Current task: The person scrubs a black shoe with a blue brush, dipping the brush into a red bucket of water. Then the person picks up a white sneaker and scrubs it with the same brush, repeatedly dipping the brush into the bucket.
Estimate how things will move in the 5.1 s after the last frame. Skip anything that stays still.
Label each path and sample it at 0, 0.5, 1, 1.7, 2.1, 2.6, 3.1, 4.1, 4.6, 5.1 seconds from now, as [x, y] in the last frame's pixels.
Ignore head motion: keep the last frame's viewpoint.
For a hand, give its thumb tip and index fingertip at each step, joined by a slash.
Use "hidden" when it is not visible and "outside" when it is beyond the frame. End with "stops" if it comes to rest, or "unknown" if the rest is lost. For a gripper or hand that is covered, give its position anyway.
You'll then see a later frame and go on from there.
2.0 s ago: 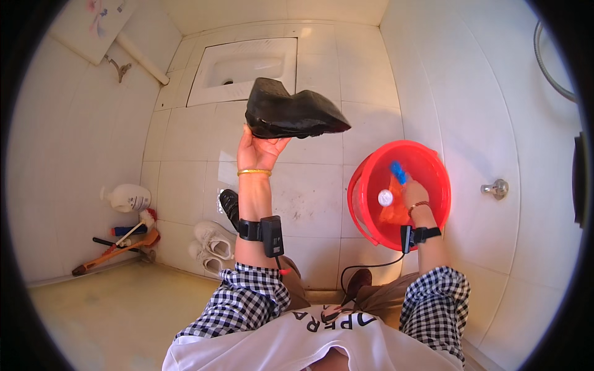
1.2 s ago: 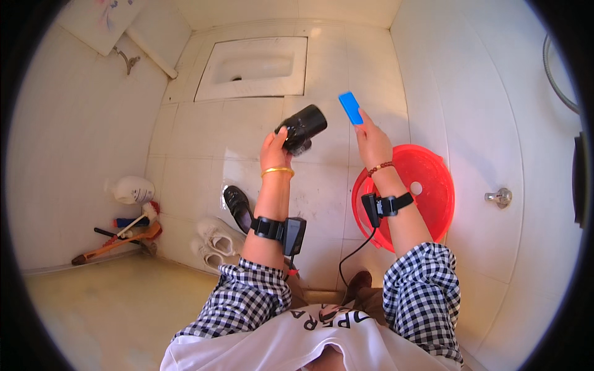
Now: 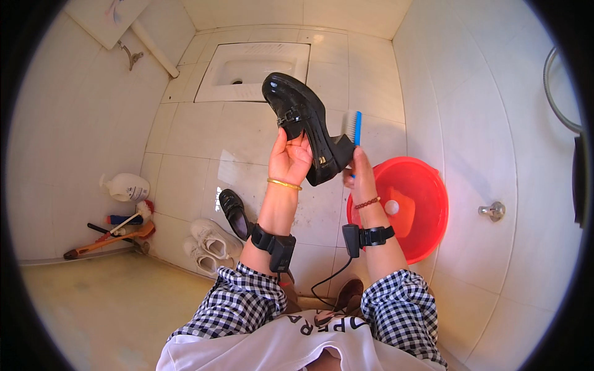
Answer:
black leather shoe: [309, 126] [287, 130] [280, 134] [297, 149] [276, 151] [289, 133] [308, 123] [307, 240] [288, 261] [288, 261]
black leather shoe: [235, 213] [235, 213] [235, 213] [235, 213] [235, 213] [235, 213] [235, 213] [235, 213] [235, 213] [247, 204]
blue scrub brush: [355, 133] [306, 126] [415, 167] [381, 134] [370, 127] [380, 126] [360, 107] [361, 139] [380, 153] [381, 188]
left hand: [277, 129]/[288, 120] [259, 132]/[270, 120] [251, 132]/[260, 121] [326, 147]/[326, 146] [310, 147]/[306, 142] [275, 129]/[283, 119] [270, 121]/[286, 108] [296, 222]/[303, 223] [257, 219]/[249, 218] [267, 217]/[265, 219]
right hand: [355, 147]/[350, 142] [323, 152]/[321, 130] [420, 175]/[425, 165] [401, 153]/[403, 140] [377, 132]/[374, 116] [387, 134]/[388, 120] [367, 122]/[371, 106] [370, 156]/[375, 144] [388, 170]/[392, 158] [388, 199]/[390, 188]

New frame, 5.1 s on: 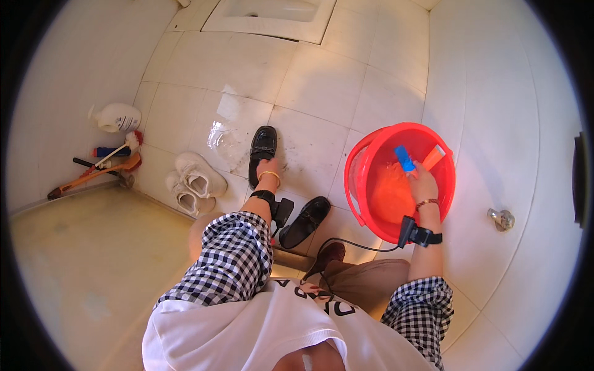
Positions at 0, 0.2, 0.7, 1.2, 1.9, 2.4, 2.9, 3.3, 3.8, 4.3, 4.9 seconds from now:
black leather shoe: [263, 154] [265, 155] [311, 82] [278, 88] [279, 87] [310, 95] [300, 88] [310, 87] [325, 86] [339, 88] [321, 76]
blue scrub brush: [406, 160] [394, 166] [413, 106] [363, 79] [294, 72] [313, 75] [361, 89] [321, 73] [386, 151] [320, 66] [353, 80]
left hand: [273, 159]/[270, 161] [253, 147]/[261, 146] [295, 69]/[302, 61] [297, 80]/[303, 81] [308, 88]/[308, 84] [307, 96]/[306, 89] [286, 82]/[290, 77] [282, 78]/[289, 72] [262, 69]/[304, 65] [278, 66]/[307, 59] [255, 64]/[295, 54]
right hand: [410, 175]/[415, 164] [402, 178]/[403, 166] [422, 129]/[428, 112] [371, 85]/[371, 70] [327, 88]/[324, 71] [337, 82]/[331, 70] [371, 96]/[368, 83] [345, 96]/[345, 79] [393, 160]/[396, 152] [338, 94]/[343, 79] [353, 93]/[357, 75]

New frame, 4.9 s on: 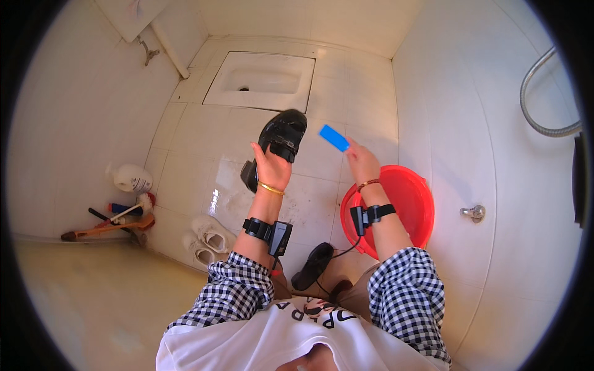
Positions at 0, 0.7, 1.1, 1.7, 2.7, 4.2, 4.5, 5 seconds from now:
black leather shoe: [277, 146] [286, 121] [283, 121] [280, 137] [262, 146] [290, 142] [299, 145] [292, 135]
blue scrub brush: [335, 139] [293, 136] [343, 114] [307, 103] [281, 121] [337, 122] [313, 116] [311, 123]
left hand: [253, 139]/[284, 126] [247, 138]/[280, 119] [268, 130]/[278, 119] [279, 136]/[280, 127] [291, 142]/[287, 141] [278, 137]/[283, 131] [276, 132]/[283, 126] [272, 129]/[279, 122]
right hand: [338, 150]/[338, 134] [325, 154]/[324, 137] [358, 138]/[357, 122] [332, 124]/[332, 107] [306, 131]/[306, 116] [344, 132]/[346, 122] [321, 133]/[318, 123] [325, 141]/[326, 125]

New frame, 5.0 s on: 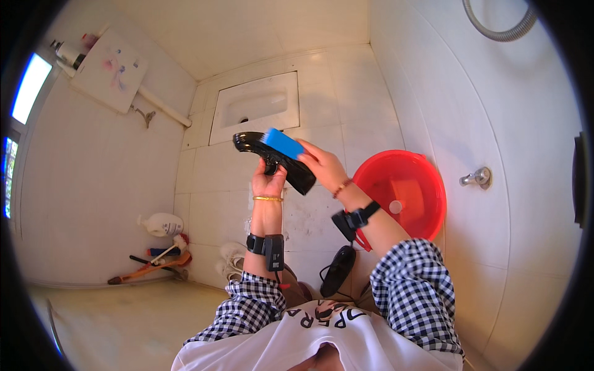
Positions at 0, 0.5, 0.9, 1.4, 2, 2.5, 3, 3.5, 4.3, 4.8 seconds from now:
black leather shoe: [278, 160] [265, 152] [264, 148] [281, 145] [293, 151] [274, 143] [276, 147] [266, 155] [263, 167] [278, 164]
blue scrub brush: [285, 145] [308, 156] [295, 153] [336, 121] [397, 162] [373, 150] [331, 111] [319, 122] [335, 145] [404, 155]
left hand: [257, 159]/[262, 151] [248, 155]/[253, 147] [245, 153]/[250, 143] [253, 147]/[263, 139] [301, 157]/[302, 149] [298, 158]/[293, 157] [295, 165]/[290, 173] [285, 158]/[281, 161] [261, 164]/[258, 164] [266, 160]/[269, 162]
right hand: [302, 158]/[300, 143] [320, 163]/[321, 148] [318, 165]/[319, 150] [328, 143]/[329, 138] [407, 166]/[406, 172] [385, 166]/[381, 154] [337, 118]/[334, 114] [332, 144]/[327, 127] [340, 161]/[336, 142] [410, 173]/[411, 161]

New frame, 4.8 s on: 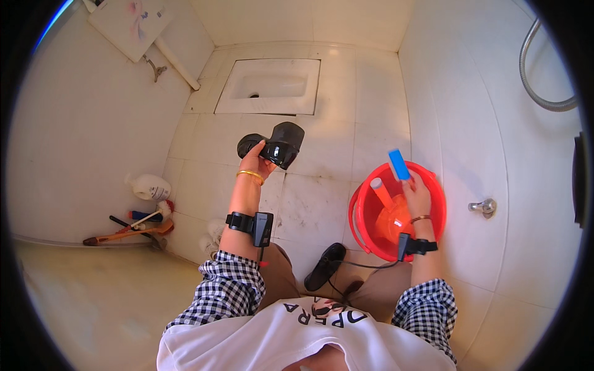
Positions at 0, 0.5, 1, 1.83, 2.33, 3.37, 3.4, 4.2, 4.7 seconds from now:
black leather shoe: [274, 147] [273, 129] [262, 133] [266, 138] [273, 135] [288, 150] [288, 149] [292, 137] [293, 133]
blue scrub brush: [400, 166] [367, 146] [340, 126] [350, 152] [305, 145] [411, 194] [416, 187] [299, 131] [332, 129]
left hand: [263, 140]/[265, 143] [290, 140]/[283, 140] [269, 134]/[264, 129] [257, 134]/[261, 136] [281, 138]/[284, 129] [291, 140]/[286, 140] [290, 140]/[286, 139] [278, 132]/[283, 130] [261, 130]/[274, 130]
right hand: [403, 185]/[406, 174] [379, 165]/[382, 152] [346, 149]/[352, 132] [351, 165]/[356, 147] [319, 167]/[323, 146] [417, 196]/[421, 191] [418, 193]/[422, 188] [324, 150]/[329, 130] [335, 143]/[338, 125]

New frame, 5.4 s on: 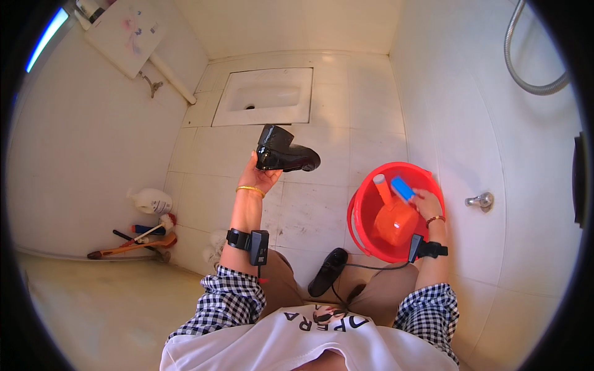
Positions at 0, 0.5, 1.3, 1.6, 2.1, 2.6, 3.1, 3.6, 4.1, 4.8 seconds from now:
black leather shoe: [285, 153] [282, 143] [275, 131] [288, 149] [284, 150] [277, 151] [278, 155] [288, 152] [300, 151] [309, 128]
blue scrub brush: [404, 189] [337, 140] [342, 123] [306, 145] [333, 144] [332, 152] [363, 132] [415, 187] [357, 128] [344, 147]
left hand: [253, 151]/[265, 152] [285, 150]/[285, 147] [289, 156]/[282, 149] [264, 148]/[272, 146] [250, 149]/[263, 146] [247, 154]/[258, 151] [249, 155]/[260, 153] [254, 163]/[268, 152] [258, 163]/[274, 150] [303, 172]/[292, 177]
right hand: [411, 195]/[412, 184] [354, 162]/[357, 146] [344, 133]/[347, 123] [321, 161]/[324, 141] [338, 155]/[338, 137] [336, 161]/[335, 145] [371, 151]/[375, 139] [417, 197]/[420, 189] [361, 143]/[364, 130] [349, 162]/[344, 166]

